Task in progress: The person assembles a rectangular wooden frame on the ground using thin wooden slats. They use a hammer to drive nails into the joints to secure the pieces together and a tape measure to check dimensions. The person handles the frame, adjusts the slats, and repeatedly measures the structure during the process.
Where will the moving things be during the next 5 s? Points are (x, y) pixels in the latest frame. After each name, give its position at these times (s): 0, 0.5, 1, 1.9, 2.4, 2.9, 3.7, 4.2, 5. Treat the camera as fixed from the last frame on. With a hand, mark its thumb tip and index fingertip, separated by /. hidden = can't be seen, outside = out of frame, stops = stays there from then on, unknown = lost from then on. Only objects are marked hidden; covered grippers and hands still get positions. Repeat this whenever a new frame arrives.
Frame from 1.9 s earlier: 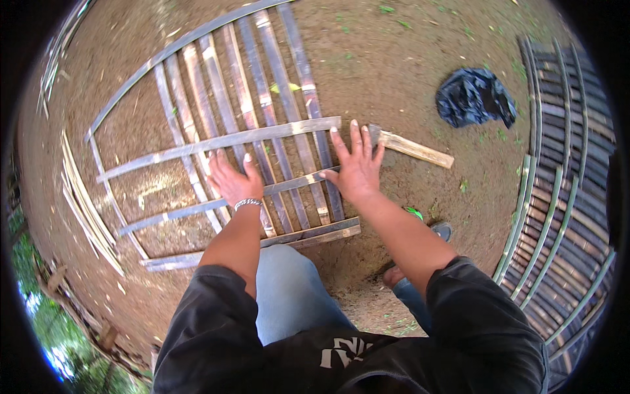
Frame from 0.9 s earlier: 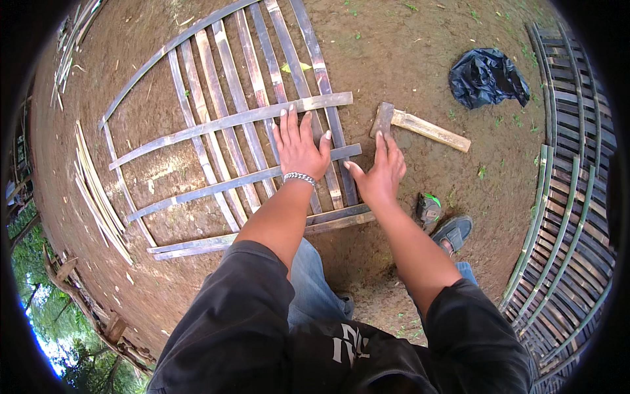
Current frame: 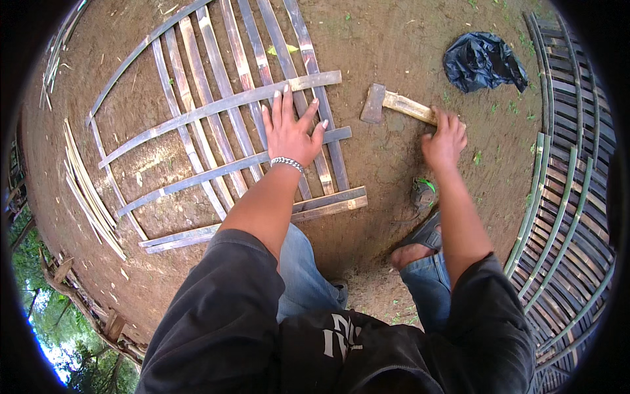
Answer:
hatchet with wooden handle: (406, 105) (406, 129) (376, 176) (425, 128) (429, 132) stops
small metal nail: hidden hidden hidden hidden hidden hidden hidden (316, 137) (336, 139)
left hand: (323, 124)/(316, 103) (323, 123)/(317, 102) (325, 122)/(319, 100) (317, 124)/(314, 104) (315, 126)/(311, 107) (315, 128)/(304, 101) (312, 127)/(306, 107) (305, 130)/(304, 112) (328, 144)/(330, 129)
right hand: (432, 134)/(439, 109) (429, 173)/(429, 155) (372, 209)/(371, 201) (430, 172)/(437, 145) (471, 63)/(470, 63) (479, 65)/(474, 61) (336, 143)/(339, 139) (319, 137)/(323, 132) (341, 140)/(342, 138)

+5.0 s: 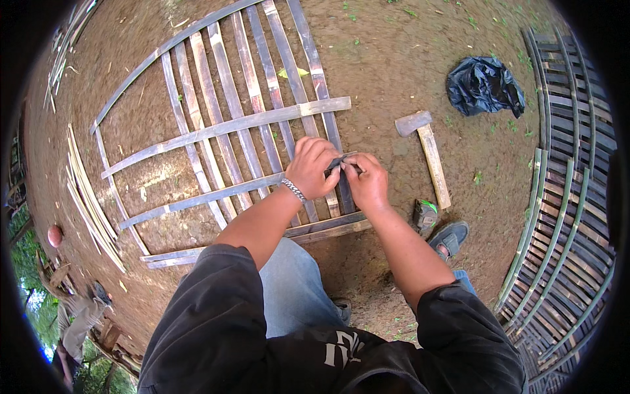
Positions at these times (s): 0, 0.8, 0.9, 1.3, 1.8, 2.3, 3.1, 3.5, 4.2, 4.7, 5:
hatchet with wooden handle: (432, 157) (432, 157) (432, 157) (432, 157) (431, 153) (378, 195) (366, 195) stops
left hand: (335, 168)/(337, 154) (337, 162)/(336, 156) (336, 161)/(335, 158) (337, 164)/(335, 162) (336, 164)/(335, 162) (336, 164)/(333, 162) (334, 164)/(331, 161) (335, 165)/(332, 163) (334, 164)/(333, 163) (333, 162)/(332, 160) (323, 157)/(335, 138)
right hand: (347, 165)/(348, 162) (345, 163)/(344, 159) (345, 163)/(344, 159) (370, 160)/(374, 151) (434, 185)/(446, 164) (377, 229)/(384, 211) (369, 226)/(375, 207) (370, 228)/(377, 211) (372, 226)/(381, 207) (374, 230)/(383, 212) (371, 227)/(379, 209)

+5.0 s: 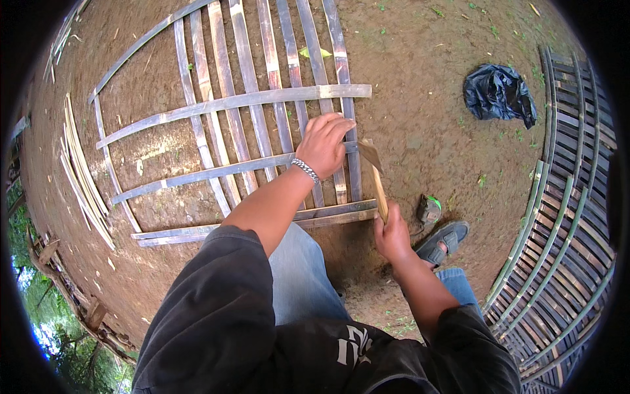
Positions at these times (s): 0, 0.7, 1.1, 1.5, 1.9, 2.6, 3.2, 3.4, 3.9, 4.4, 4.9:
hatchet with wooden handle: (379, 185) (376, 185) (384, 191) (385, 188) (388, 206) (372, 177) (379, 180) (394, 180) (449, 159) (455, 167) (455, 167)
left hand: (336, 143)/(351, 125) (336, 142)/(351, 124) (334, 145)/(352, 127) (335, 143)/(352, 127) (334, 141)/(353, 125) (332, 143)/(350, 127) (335, 141)/(352, 124) (333, 141)/(350, 125) (331, 142)/(346, 122) (260, 102)/(249, 80) (238, 117)/(232, 104)
right hand: (376, 218)/(385, 201) (380, 216)/(390, 201) (381, 217)/(391, 201) (381, 216)/(390, 199) (384, 218)/(389, 201) (387, 210)/(388, 198) (387, 208)/(391, 198) (396, 209)/(401, 202) (438, 181)/(459, 161) (370, 141)/(374, 115) (364, 130)/(364, 95)

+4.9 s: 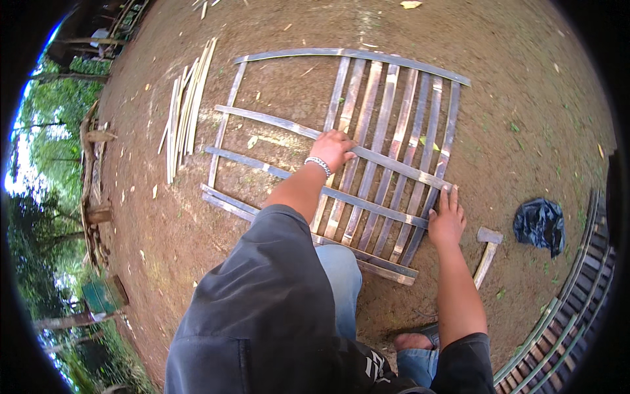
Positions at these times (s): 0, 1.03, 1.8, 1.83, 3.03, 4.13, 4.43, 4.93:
green tape measure: hidden (451, 297) (414, 285) (414, 285) (413, 272) (413, 251) stops
long bamboo slat: (335, 144) (334, 155) stops
left hand: (353, 157)/(354, 144) (414, 238)/(420, 219) (422, 267)/(426, 271) (423, 267)/(428, 269) (436, 160)/(431, 140) (421, 191)/(428, 179) stops
right hand: (434, 214)/(446, 188) (437, 309)/(456, 293) (415, 291)/(450, 269) (413, 289)/(446, 268) (407, 266)/(414, 257) (408, 244)/(422, 235) stops

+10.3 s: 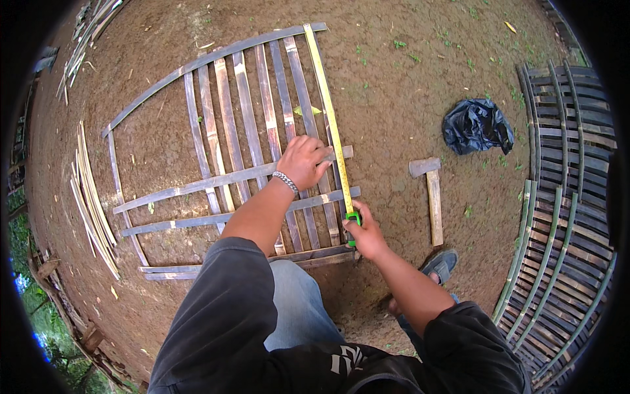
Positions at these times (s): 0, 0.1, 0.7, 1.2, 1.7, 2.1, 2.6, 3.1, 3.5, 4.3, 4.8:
green tape measure: (352, 225) (353, 225) (403, 211) (483, 243) (473, 240) stops
small metal nail: hidden hidden hidden hidden hidden hidden hidden hidden hidden (448, 126) (340, 155)
right hand: (344, 223)/(352, 205) (344, 222)/(351, 205) (399, 207)/(409, 191) (477, 237)/(499, 235) (350, 184)/(354, 156) (326, 181)/(321, 154) (419, 134)/(421, 119) (463, 131)/(459, 128) (463, 130)/(463, 130) (452, 128)/(450, 126) (344, 158)/(345, 154)

